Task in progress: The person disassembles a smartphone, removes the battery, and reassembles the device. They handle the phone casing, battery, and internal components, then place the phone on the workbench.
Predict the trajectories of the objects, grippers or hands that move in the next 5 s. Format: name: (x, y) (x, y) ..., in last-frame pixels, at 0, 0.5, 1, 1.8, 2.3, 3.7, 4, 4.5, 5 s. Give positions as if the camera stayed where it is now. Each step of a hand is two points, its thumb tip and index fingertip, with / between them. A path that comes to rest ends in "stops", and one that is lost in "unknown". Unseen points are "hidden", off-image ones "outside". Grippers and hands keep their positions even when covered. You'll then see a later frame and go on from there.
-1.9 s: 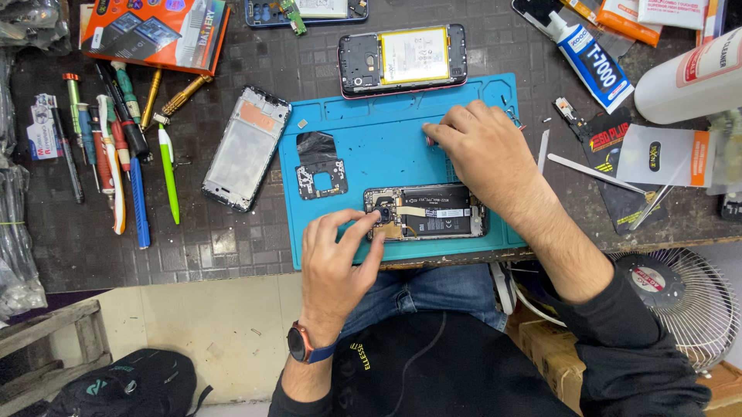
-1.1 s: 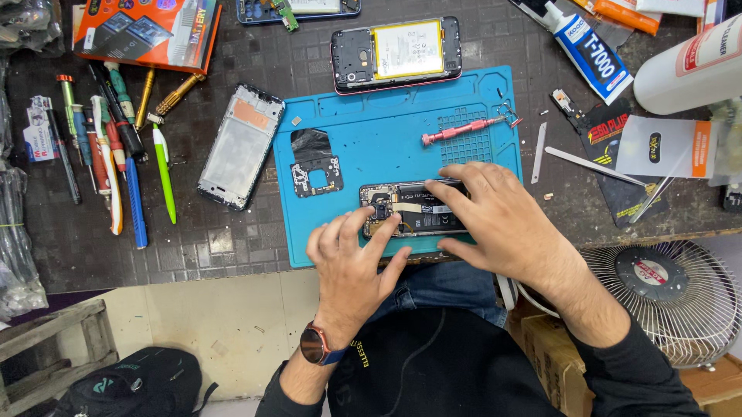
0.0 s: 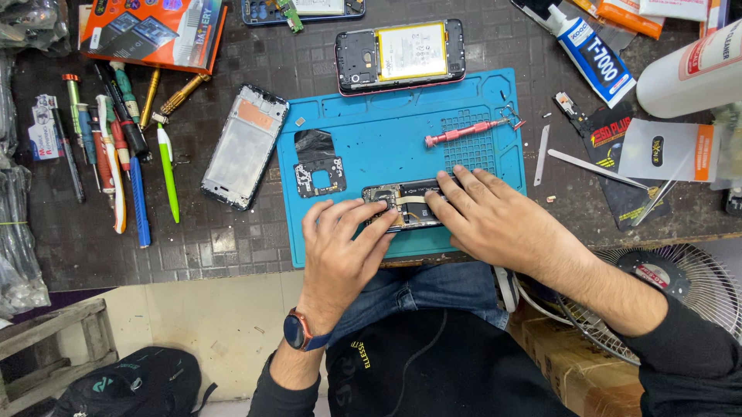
opened smartphone with black battery: (420, 205) (419, 201) (417, 230) (400, 250) (397, 253) (412, 263) (412, 262) (408, 259) (403, 254)
left hand: (389, 233)/(393, 211) (389, 226)/(391, 205) (414, 265)/(395, 172) (333, 269)/(354, 166) (332, 216)/(394, 166) (356, 214)/(424, 175) (356, 214)/(421, 174) (355, 216)/(417, 171) (339, 224)/(384, 173)
right hand: (452, 230)/(436, 189) (446, 210)/(432, 189) (466, 246)/(457, 222) (423, 288)/(410, 269) (422, 278)/(424, 255) (423, 254)/(426, 239) (426, 259)/(418, 236) (432, 267)/(410, 238) (412, 319)/(430, 263)

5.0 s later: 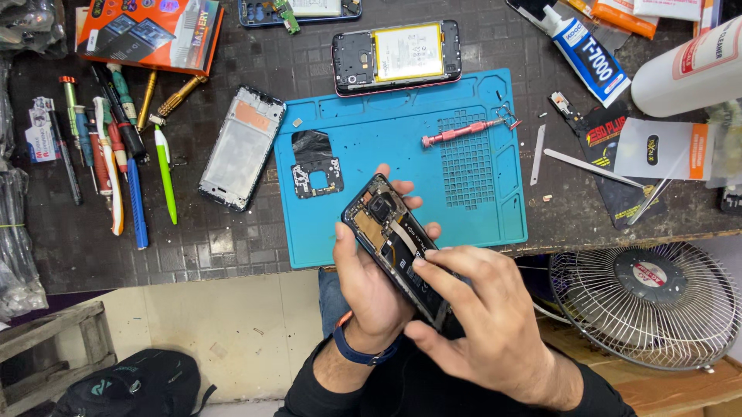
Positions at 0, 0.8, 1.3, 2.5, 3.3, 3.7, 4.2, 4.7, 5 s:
opened smartphone with black battery: (400, 253) (405, 266) (407, 207) (403, 187) (392, 192) (380, 220) (386, 239) (401, 254) (409, 262)
left hand: (336, 223)/(381, 172) (386, 266)/(367, 225) (400, 183)/(384, 153) (403, 163)/(388, 139) (373, 169)/(367, 146) (322, 234)/(363, 153) (298, 247)/(378, 153) (335, 250)/(413, 170) (335, 224)/(428, 177)
right hand: (410, 317)/(426, 261) (436, 290)/(454, 276) (430, 233)/(440, 184) (427, 208)/(433, 164) (410, 216)/(415, 172) (409, 246)/(412, 245) (402, 346)/(406, 274) (408, 321)/(411, 240) (437, 309)/(432, 244)

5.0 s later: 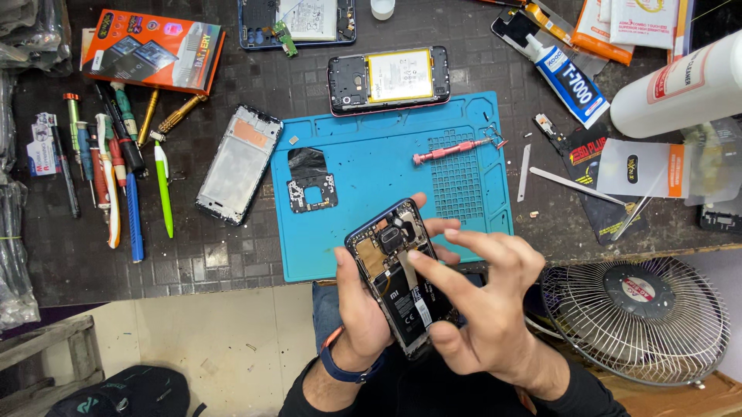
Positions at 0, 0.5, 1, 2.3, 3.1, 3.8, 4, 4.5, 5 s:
opened smartphone with black battery: (401, 278) (414, 290) (418, 291) (390, 301) (374, 365) (369, 349) (370, 344) (400, 275) (409, 234)
left hand: (330, 242)/(419, 197) (351, 251)/(443, 239) (357, 245)/(449, 236) (390, 282)/(403, 259) (378, 354)/(388, 319) (371, 338)/(383, 302) (372, 332)/(384, 295) (404, 272)/(405, 238) (422, 233)/(435, 199)
right hand: (428, 324)/(423, 260) (432, 247)/(432, 226) (446, 231)/(454, 224) (515, 241)/(514, 235) (358, 246)/(346, 253) (345, 207)/(334, 217) (359, 191)/(345, 201) (520, 204)/(509, 207) (514, 233)/(519, 227)

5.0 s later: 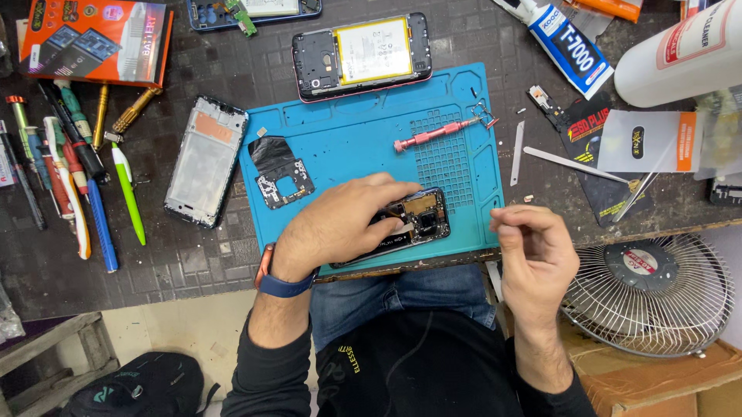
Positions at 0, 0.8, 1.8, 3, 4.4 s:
left hand: (402, 227)/(416, 188) (412, 254)/(401, 187) (412, 256)/(403, 192) stops
right hand: (503, 223)/(509, 216) (463, 235)/(463, 218) (445, 231)/(443, 215) (445, 228)/(442, 214) (468, 232)/(445, 218)

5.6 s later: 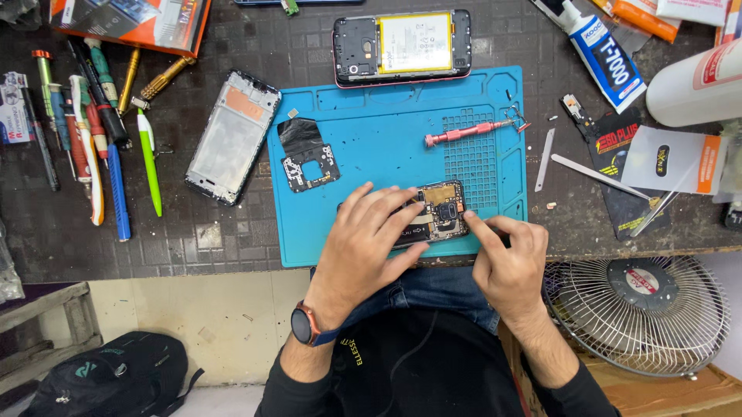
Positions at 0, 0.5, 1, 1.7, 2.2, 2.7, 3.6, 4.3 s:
black motherboard cover with graphite sheet: (307, 154) (307, 154) (308, 154) (306, 158) (438, 266) (431, 245) (431, 213) (429, 211)
left hand: (422, 245)/(416, 204) (294, 170)/(260, 148) (303, 156)/(284, 152) (301, 160)/(288, 157) (405, 281)/(407, 263) (400, 261)/(417, 241) (437, 249)/(417, 193) (440, 247)/(421, 196)
right hand: (492, 237)/(471, 212) (496, 232)/(488, 217) (492, 231)/(488, 221) (495, 235)/(497, 225) (447, 283)/(482, 252) (466, 258)/(468, 260) (462, 226)/(458, 218) (465, 230)/(453, 213)

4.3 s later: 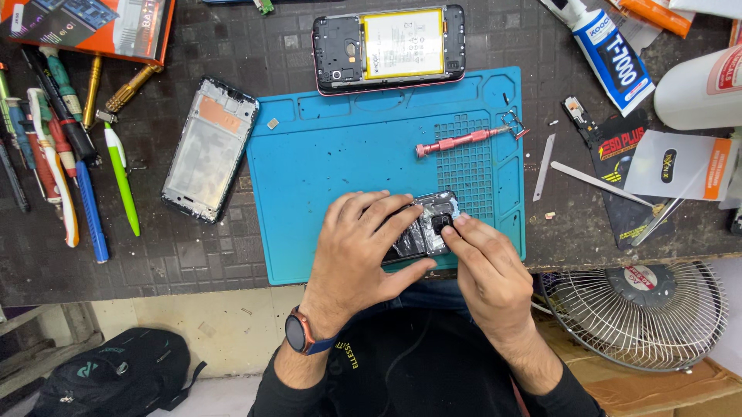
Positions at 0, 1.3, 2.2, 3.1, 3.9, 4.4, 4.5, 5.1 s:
left hand: (434, 265)/(413, 211) (425, 253)/(418, 205) (427, 253)/(421, 202) (428, 253)/(420, 199) (429, 256)/(421, 201) (411, 249)/(394, 215) (405, 237)/(394, 223) (412, 233)/(402, 228)
right hand: (461, 243)/(448, 227) (459, 251)/(449, 228) (453, 245)/(450, 185) (460, 234)/(452, 184) (456, 242)/(451, 186) (452, 258)/(456, 198) (451, 260)/(457, 202) (452, 256)/(454, 213)

